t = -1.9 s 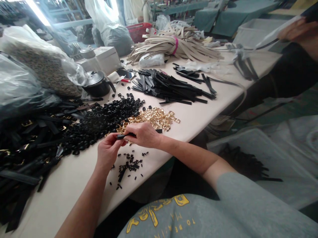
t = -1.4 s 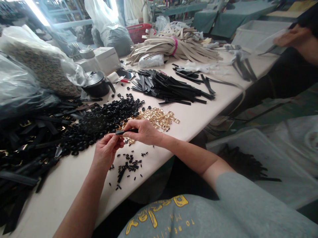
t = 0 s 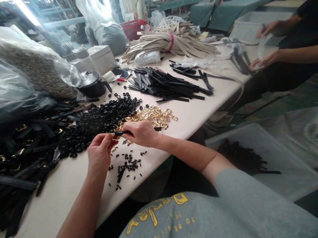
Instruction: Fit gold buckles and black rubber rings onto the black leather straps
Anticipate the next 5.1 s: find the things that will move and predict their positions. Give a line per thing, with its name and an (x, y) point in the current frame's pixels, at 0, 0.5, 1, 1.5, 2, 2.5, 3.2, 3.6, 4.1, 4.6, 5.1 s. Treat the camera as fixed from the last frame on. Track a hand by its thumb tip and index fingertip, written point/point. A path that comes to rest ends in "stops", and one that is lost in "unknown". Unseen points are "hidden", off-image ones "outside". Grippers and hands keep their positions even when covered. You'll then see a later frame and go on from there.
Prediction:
black leather strap: (131, 133) (132, 135) (130, 134) (122, 134) (125, 134) (118, 137) (117, 137) (121, 137) (123, 141) (117, 129) (107, 118)
gold buckle: (113, 135) (119, 135) (119, 137) (118, 135) (118, 134) (121, 137) (121, 137) (122, 136) (124, 139) (115, 134) (113, 133)
left hand: (111, 134)/(110, 137) (117, 136)/(115, 137) (117, 135)/(114, 137) (116, 134)/(111, 130) (117, 135)/(114, 136) (119, 137)/(116, 135) (119, 137)/(114, 136) (119, 138)/(118, 132) (124, 141)/(122, 138) (115, 136)/(113, 135) (118, 136)/(118, 135)
right hand: (122, 135)/(125, 133) (121, 137)/(123, 136) (124, 136)/(125, 138) (122, 136)/(123, 138) (121, 136)/(124, 137) (121, 138)/(122, 138) (123, 137)/(125, 137) (124, 136)/(127, 136) (126, 138)/(129, 139) (118, 140)/(122, 137) (110, 134)/(110, 134)

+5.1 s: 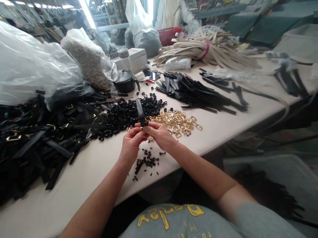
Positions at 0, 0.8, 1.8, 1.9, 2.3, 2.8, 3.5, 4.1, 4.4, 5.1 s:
black leather strap: (141, 113) (118, 113) (119, 119) (121, 119) (121, 121) (122, 125) (125, 124) (125, 124) (116, 134) (118, 130)
gold buckle: (142, 128) (134, 129) hidden hidden hidden hidden hidden hidden (132, 138) (134, 136)
black rubber ring: hidden (100, 137) (115, 134) (118, 133) (124, 133) (130, 135) (133, 135) (133, 135) (130, 140) (130, 136)
left hand: (146, 131)/(145, 130) (102, 138)/(100, 138) (115, 133)/(112, 133) (117, 133)/(115, 133) (124, 134)/(122, 135) (128, 139)/(125, 133) (132, 138)/(130, 135) (131, 136)/(132, 134) (127, 136)/(130, 134) (129, 135)/(129, 132)
right hand: (143, 128)/(139, 128) (128, 131)/(134, 133) (131, 134)/(132, 136) (131, 133)/(132, 136) (130, 135)/(132, 138) (132, 137)/(133, 141) (135, 138)/(132, 141) (133, 135)/(134, 138) (133, 142)/(132, 146) (132, 137)/(134, 141)

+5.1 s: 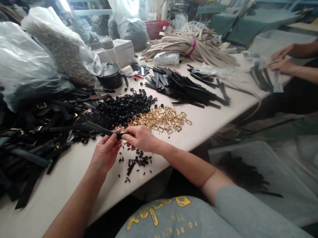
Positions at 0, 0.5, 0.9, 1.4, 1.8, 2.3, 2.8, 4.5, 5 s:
black leather strap: (103, 130) (104, 127) (102, 140) (97, 137) (99, 131) (106, 140) (108, 137) hidden hidden
gold buckle: (123, 136) (122, 134) (124, 136) (122, 135) (124, 139) (126, 143) (127, 138) hidden hidden
black rubber ring: (119, 136) (119, 134) (120, 138) (118, 136) (118, 135) (123, 143) (124, 139) hidden hidden
left hand: (117, 134)/(117, 131) (117, 133)/(122, 129) (121, 141)/(121, 134) (121, 139)/(119, 133) (118, 135)/(119, 131) (123, 142)/(127, 139) (122, 137)/(125, 136) (96, 126)/(92, 123) unknown
right hand: (121, 136)/(123, 141) (120, 135)/(126, 141) (125, 138)/(128, 143) (122, 137)/(124, 142) (120, 136)/(122, 140) (126, 145)/(130, 149) (127, 139)/(133, 142) (125, 138)/(126, 137) (171, 99)/(169, 99)

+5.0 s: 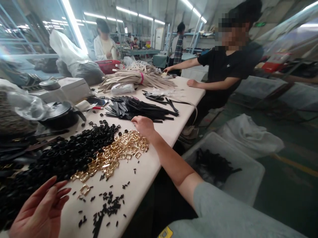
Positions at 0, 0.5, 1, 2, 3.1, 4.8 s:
black leather strap: hidden (145, 122) (141, 119) (97, 173) (103, 151) (107, 161)
right hand: (132, 123)/(131, 124) (141, 124)/(139, 125) (138, 123)/(139, 124) (93, 179)/(95, 173) (101, 143)/(92, 137) (101, 167)/(105, 165)

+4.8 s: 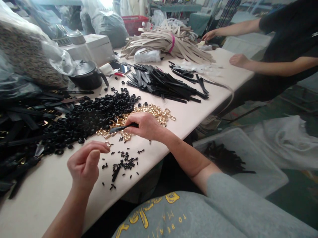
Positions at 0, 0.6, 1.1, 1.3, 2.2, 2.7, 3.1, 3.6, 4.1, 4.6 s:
black leather strap: (128, 126) (126, 136) (129, 133) (130, 132) (131, 132) (131, 132) (131, 132) (129, 135) (130, 134) (127, 137)
black rubber ring: hidden (110, 139) (80, 141) (65, 142) hidden hidden hidden hidden hidden hidden
black rubber ring: hidden hidden hidden hidden hidden (71, 144) (89, 136) (109, 139) (112, 138) (115, 140)
left hand: (99, 144)/(107, 150) (108, 139)/(108, 141) (70, 135)/(73, 139) (64, 137)/(62, 139) (75, 142)/(75, 144) (73, 146)/(71, 146) (88, 139)/(86, 134) (108, 141)/(104, 136) (111, 143)/(108, 138) (114, 142)/(110, 138)
right hand: (123, 130)/(126, 130) (113, 141)/(115, 136) (118, 135)/(122, 136) (119, 134)/(123, 135) (118, 135)/(123, 135) (118, 135)/(122, 135) (117, 136)/(121, 135) (116, 138)/(119, 138) (114, 139)/(118, 137) (110, 148)/(107, 133)

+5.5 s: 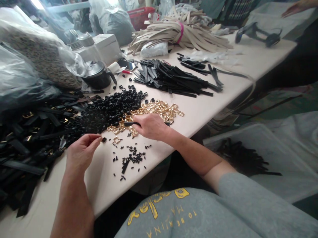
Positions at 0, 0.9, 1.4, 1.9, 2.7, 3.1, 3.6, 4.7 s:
black leather strap: (141, 124) (138, 132) (138, 130) (139, 129) (136, 130) (135, 131) (129, 133) (125, 134)
black rubber ring: (130, 124) (126, 132) (126, 132) (127, 130) (126, 131) hidden hidden hidden
gold buckle: (117, 140) (117, 138) (114, 139) (116, 142) (123, 130) (126, 130) (122, 133) (122, 135)
right hand: (134, 124)/(137, 126) (130, 133)/(132, 133) (132, 131)/(133, 132) (131, 130)/(133, 131) (129, 133)/(125, 133) (128, 133)/(125, 133) (127, 135)/(123, 135) (125, 137)/(134, 139)

